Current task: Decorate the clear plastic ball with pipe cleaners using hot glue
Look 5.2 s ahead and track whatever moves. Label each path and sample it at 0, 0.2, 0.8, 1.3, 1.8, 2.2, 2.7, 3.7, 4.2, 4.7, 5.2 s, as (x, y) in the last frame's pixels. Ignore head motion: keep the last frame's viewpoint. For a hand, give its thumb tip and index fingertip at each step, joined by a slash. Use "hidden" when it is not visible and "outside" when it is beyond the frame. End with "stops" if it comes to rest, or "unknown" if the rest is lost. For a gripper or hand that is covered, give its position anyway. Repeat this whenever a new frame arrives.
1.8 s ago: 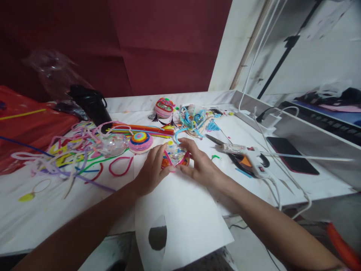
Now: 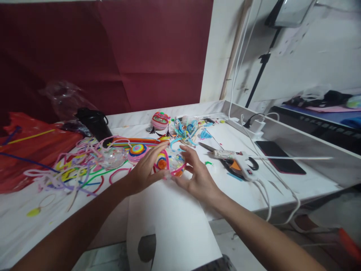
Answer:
clear plastic ball with rainbow pipe cleaner decoration: (170, 164) (171, 167) (171, 177) (173, 177) (173, 177) (173, 178) (172, 179) (168, 180) (169, 181) stops
white hot glue gun with orange trigger: (239, 160) (239, 160) (239, 160) (239, 160) (239, 160) (239, 160) (239, 160) (238, 157) (233, 161) (226, 167) (218, 173)
left hand: (169, 172)/(168, 143) (170, 173)/(172, 148) (172, 180)/(176, 157) (174, 182)/(176, 154) (172, 183)/(171, 159) (169, 186)/(170, 164) (166, 189)/(168, 167) (158, 181)/(166, 162) (160, 188)/(165, 165) (160, 191)/(166, 167) (159, 192)/(164, 166)
right hand: (173, 178)/(179, 148) (172, 182)/(180, 152) (177, 170)/(179, 167) (173, 170)/(176, 165) (174, 171)/(176, 168) (173, 173)/(176, 168) (173, 173)/(177, 171) (236, 164)/(244, 167) unknown

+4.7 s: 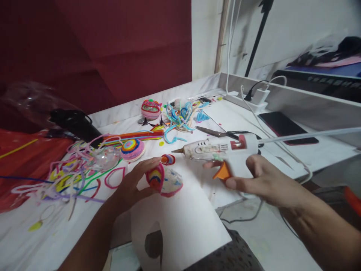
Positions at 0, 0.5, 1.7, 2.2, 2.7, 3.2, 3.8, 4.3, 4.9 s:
white hot glue gun with orange trigger: (227, 153) (218, 160) (213, 163) (211, 165) (209, 166) (208, 166) (210, 168) (213, 172) (213, 175)
right hand: (222, 179)/(254, 177) (213, 191)/(226, 202) (210, 195)/(220, 206) (213, 196)/(206, 187) (213, 198)/(202, 192) (213, 198)/(203, 197) (214, 200)/(210, 200) (213, 205)/(210, 205) (215, 211)/(211, 204)

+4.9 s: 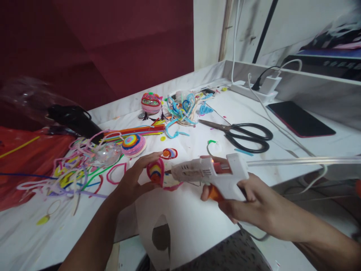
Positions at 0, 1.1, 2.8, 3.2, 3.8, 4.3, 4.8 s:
white hot glue gun with orange trigger: (218, 172) (227, 166) (255, 131) stops
right hand: (220, 209)/(215, 202) (225, 199)/(252, 203) (252, 133)/(265, 140) (220, 142)/(222, 144) (160, 180)/(161, 158) (163, 176)/(163, 156) (166, 174)/(165, 154)

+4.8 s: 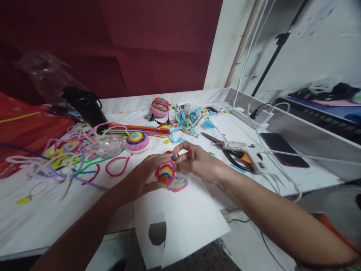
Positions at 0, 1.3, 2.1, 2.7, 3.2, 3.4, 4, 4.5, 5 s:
clear plastic ball with rainbow pipe cleaner decoration: (171, 175) (168, 173) (172, 169) (177, 165) (180, 162) (179, 162) (178, 163) stops
left hand: (165, 185)/(171, 160) (162, 176)/(177, 154) (162, 170)/(177, 153) (161, 170)/(180, 149) (170, 170)/(180, 144) (167, 167)/(180, 144) (168, 164)/(177, 145) (167, 168)/(175, 148) (168, 166)/(174, 146)
right hand: (175, 171)/(175, 154) (179, 169)/(187, 155) (184, 166)/(193, 157) (186, 166)/(197, 159) (189, 163)/(199, 158) (190, 161)/(201, 156) (189, 163)/(199, 156) (189, 162)/(198, 153) (189, 159)/(198, 150)

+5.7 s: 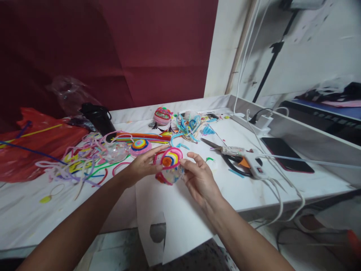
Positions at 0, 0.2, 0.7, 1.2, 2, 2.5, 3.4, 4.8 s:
clear plastic ball with rainbow pipe cleaner decoration: (170, 166) (170, 166) (169, 169) (165, 175) (166, 174) (169, 175) (172, 175) (175, 178)
white hot glue gun with orange trigger: (248, 157) (248, 157) (248, 157) (248, 157) (248, 157) (248, 157) (249, 153) (209, 206)
left hand: (164, 167)/(168, 147) (163, 166)/(168, 148) (162, 172)/(166, 144) (162, 183)/(175, 156) (167, 181)/(171, 160) (171, 180)/(175, 161) (174, 177)/(177, 163) (177, 181)/(176, 172)
right hand: (181, 160)/(190, 154) (181, 159)/(189, 154) (179, 163)/(188, 155) (177, 166)/(184, 156) (176, 166)/(179, 156) (179, 166)/(180, 158) (248, 162)/(253, 164) (209, 238)/(204, 212)

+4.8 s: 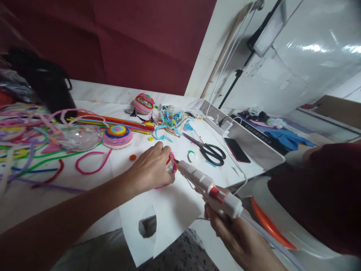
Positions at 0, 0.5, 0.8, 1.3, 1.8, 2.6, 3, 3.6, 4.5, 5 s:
white hot glue gun with orange trigger: (210, 190) (203, 191) (193, 191) (191, 198) (191, 198) (192, 197) (197, 200) (208, 188) (221, 172) (225, 173)
left hand: (171, 172)/(169, 162) (170, 171)/(169, 163) (172, 172)/(169, 162) (170, 172)/(169, 162) (169, 174)/(169, 162) (169, 174)/(169, 163) (172, 173)/(169, 162) (171, 170)/(169, 159) (168, 173)/(171, 154) (164, 170)/(169, 151)
right hand: (208, 218)/(202, 196) (204, 212)/(195, 193) (199, 218)/(188, 196) (197, 221)/(188, 203) (198, 223)/(189, 204) (200, 223)/(190, 204) (197, 236)/(192, 210) unknown

